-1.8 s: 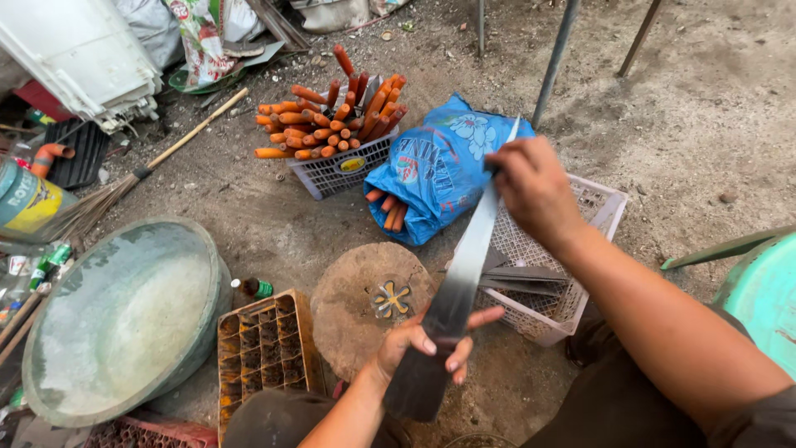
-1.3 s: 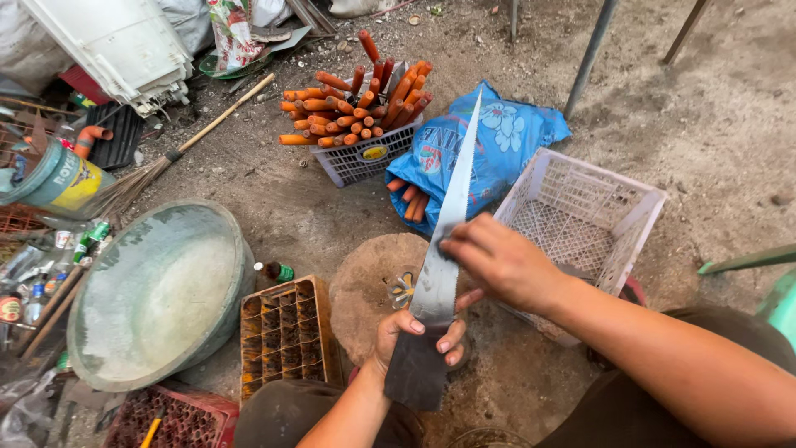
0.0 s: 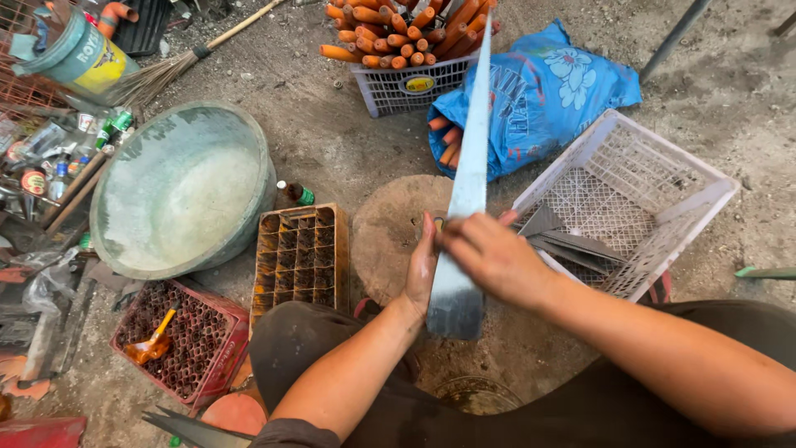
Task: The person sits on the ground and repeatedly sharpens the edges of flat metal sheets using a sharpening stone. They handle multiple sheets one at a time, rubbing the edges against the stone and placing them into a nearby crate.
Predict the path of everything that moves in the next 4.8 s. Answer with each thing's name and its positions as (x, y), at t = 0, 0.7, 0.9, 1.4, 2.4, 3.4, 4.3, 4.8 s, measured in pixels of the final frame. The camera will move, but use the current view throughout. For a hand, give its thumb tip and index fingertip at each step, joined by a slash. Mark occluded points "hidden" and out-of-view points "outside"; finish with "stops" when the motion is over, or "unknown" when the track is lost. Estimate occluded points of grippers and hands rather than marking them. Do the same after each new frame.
tapered steel saw blade: (466, 205) (439, 222) (378, 192) (372, 209) (440, 206) (418, 192) (409, 196) (418, 196)
small dark sharpening stone: (445, 231) (598, 68) hidden hidden (443, 193) (414, 270) (437, 282) (436, 289)
left hand: (425, 209)/(496, 206) (426, 243)/(476, 206) (358, 203)/(407, 171) (350, 191)/(375, 179) (417, 198)/(454, 190) (397, 198)/(431, 162) (387, 200)/(421, 163) (393, 200)/(433, 163)
right hand: (460, 260)/(442, 238) (606, 64)/(600, 61) (470, 196)/(459, 185) (437, 245)/(432, 242) (449, 201)/(442, 185) (431, 288)/(415, 267) (454, 296)/(437, 278) (449, 304)/(434, 280)

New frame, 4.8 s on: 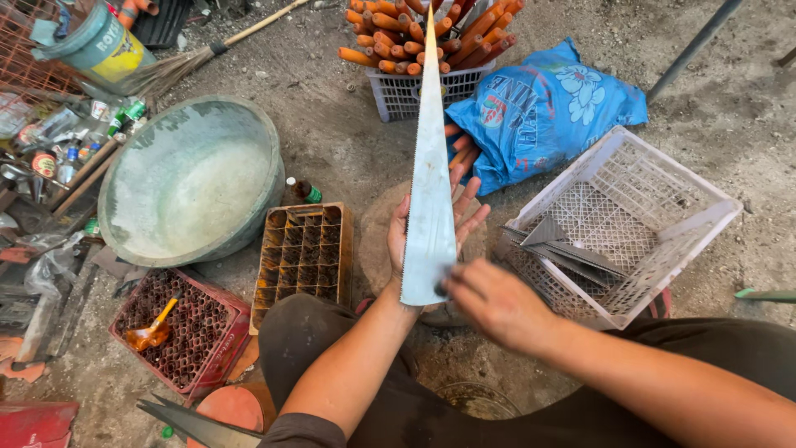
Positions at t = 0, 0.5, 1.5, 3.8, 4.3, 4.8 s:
tapered steel saw blade: (430, 193) (477, 233) (496, 214) (92, 358) (168, 447) hidden
small dark sharpening stone: (444, 285) (481, 207) (474, 233) hidden hidden hidden
left hand: (406, 195)/(447, 162) (449, 232)/(478, 211) (459, 220)/(495, 208) (74, 300)/(105, 265) (215, 433)/outside (240, 372)/(186, 409)
right hand: (456, 301)/(442, 277) (492, 222)/(482, 196) (487, 261)/(472, 238) unknown

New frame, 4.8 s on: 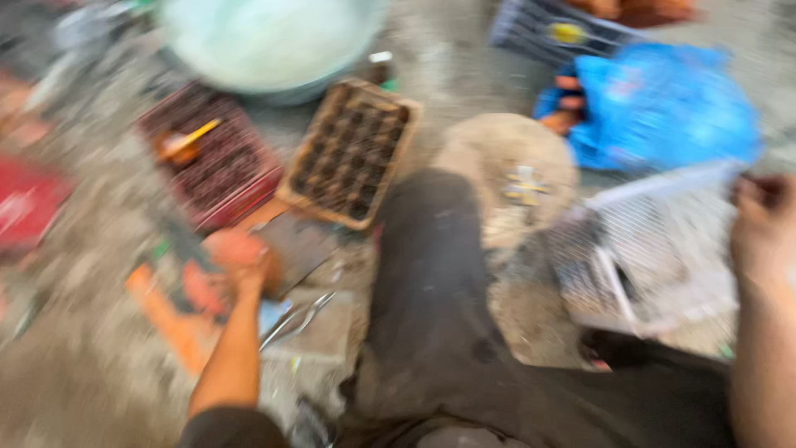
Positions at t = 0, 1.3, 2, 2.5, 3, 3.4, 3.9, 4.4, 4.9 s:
tapered steel saw blade: hidden outside (495, 137) (449, 102) (456, 90) (500, 87) (597, 147) (631, 163) (609, 133)
small dark sharpening stone: hidden hidden hidden (508, 189) (550, 162) (599, 130) (623, 133) (665, 153) (573, 215)
left hand: (264, 249)/(203, 261) (693, 211)/(681, 113) (465, 25)/(488, 39) (392, 72)/(426, 64) (411, 55)/(445, 37) (474, 55)/(525, 48) (577, 123)/(629, 127) (606, 149)/(652, 160) (586, 119)/(645, 118)
right hand: (749, 186)/(757, 192) outside (641, 148)/(624, 141) (516, 187)/(515, 177) (522, 197)/(515, 188) (584, 134)/(597, 116) (619, 149)/(626, 129) (660, 163)/(678, 145) (576, 233)/(579, 207)

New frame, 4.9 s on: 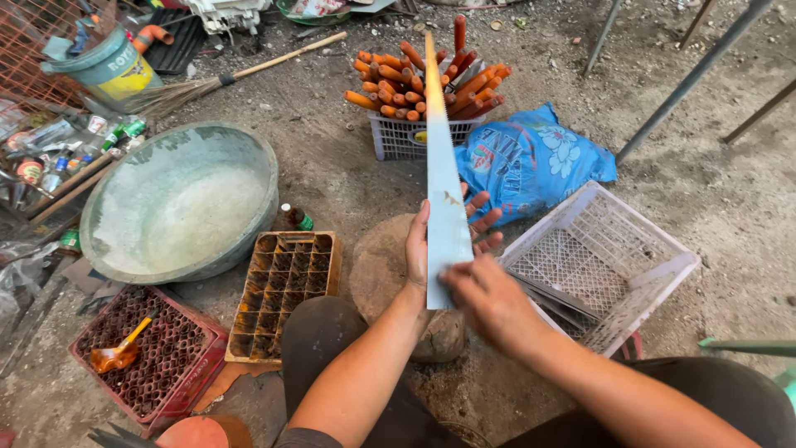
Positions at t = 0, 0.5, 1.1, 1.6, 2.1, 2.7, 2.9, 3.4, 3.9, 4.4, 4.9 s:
tapered steel saw blade: (445, 205) (434, 211) (473, 223) (489, 221) (494, 240) (496, 254) (502, 260) (491, 275) (484, 261) (349, 249) (367, 240)
small dark sharpening stone: (445, 279) (448, 302) (486, 240) (488, 236) (522, 234) (533, 207) (536, 198) (549, 193) (647, 123) (427, 266) (424, 269)
left hand: (424, 202)/(465, 185) (413, 200)/(459, 182) (449, 224)/(495, 217) (471, 244)/(514, 235) (493, 272)/(513, 258) (499, 288)/(515, 288) (495, 300)/(506, 305) (484, 305)/(498, 300) (468, 306)/(494, 289) (316, 213)/(356, 201) (338, 212)/(368, 204)
right hand: (456, 292)/(445, 272) (466, 323)/(447, 297) (493, 260)/(487, 238) (503, 258)/(494, 228) (522, 247)/(518, 225) (503, 264)/(492, 238) (540, 217)/(537, 198) (557, 202)/(549, 190) (645, 118)/(652, 114) (438, 267)/(435, 260) (436, 270)/(432, 268)

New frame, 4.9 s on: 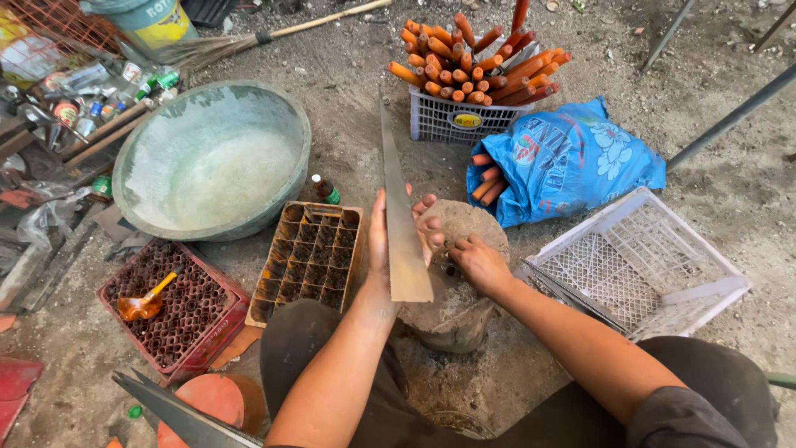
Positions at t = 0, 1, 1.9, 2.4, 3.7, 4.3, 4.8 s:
tapered steel saw blade: (402, 224) (443, 209) (513, 210) (497, 207) (518, 228) (526, 268) (522, 250)
small dark sharpening stone: (452, 260) (448, 269) hidden hidden (532, 236) hidden hidden
left hand: (377, 192)/(407, 187) (420, 196)/(461, 175) (495, 198)/(541, 188) (480, 195)/(520, 179) (494, 231)/(544, 222) (504, 240)/(545, 237) (505, 258)/(524, 240)
right hand: (461, 262)/(458, 260) (463, 282)/(457, 265) (486, 289)/(482, 271) (474, 322)/(464, 298) (538, 255)/(536, 229) (531, 251)/(532, 231) (535, 275)/(528, 246)

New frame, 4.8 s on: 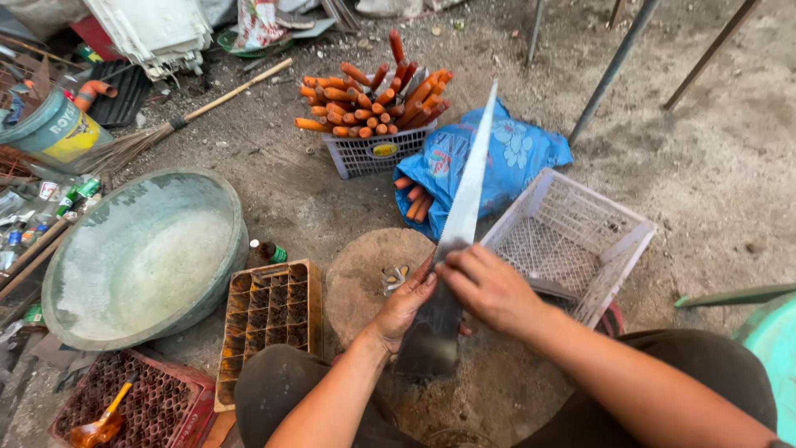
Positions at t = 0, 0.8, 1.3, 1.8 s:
tapered steel saw blade: (448, 261) (431, 281) (451, 304) (419, 289)
small dark sharpening stone: hidden (446, 251) (522, 164) (435, 255)
left hand: (433, 274)/(448, 251) (414, 291)/(438, 272) (435, 315)/(463, 311) (387, 280)/(433, 281)
right hand: (458, 285)/(441, 260) (450, 271)/(442, 254) (516, 161)/(522, 157) (450, 247)/(447, 243)

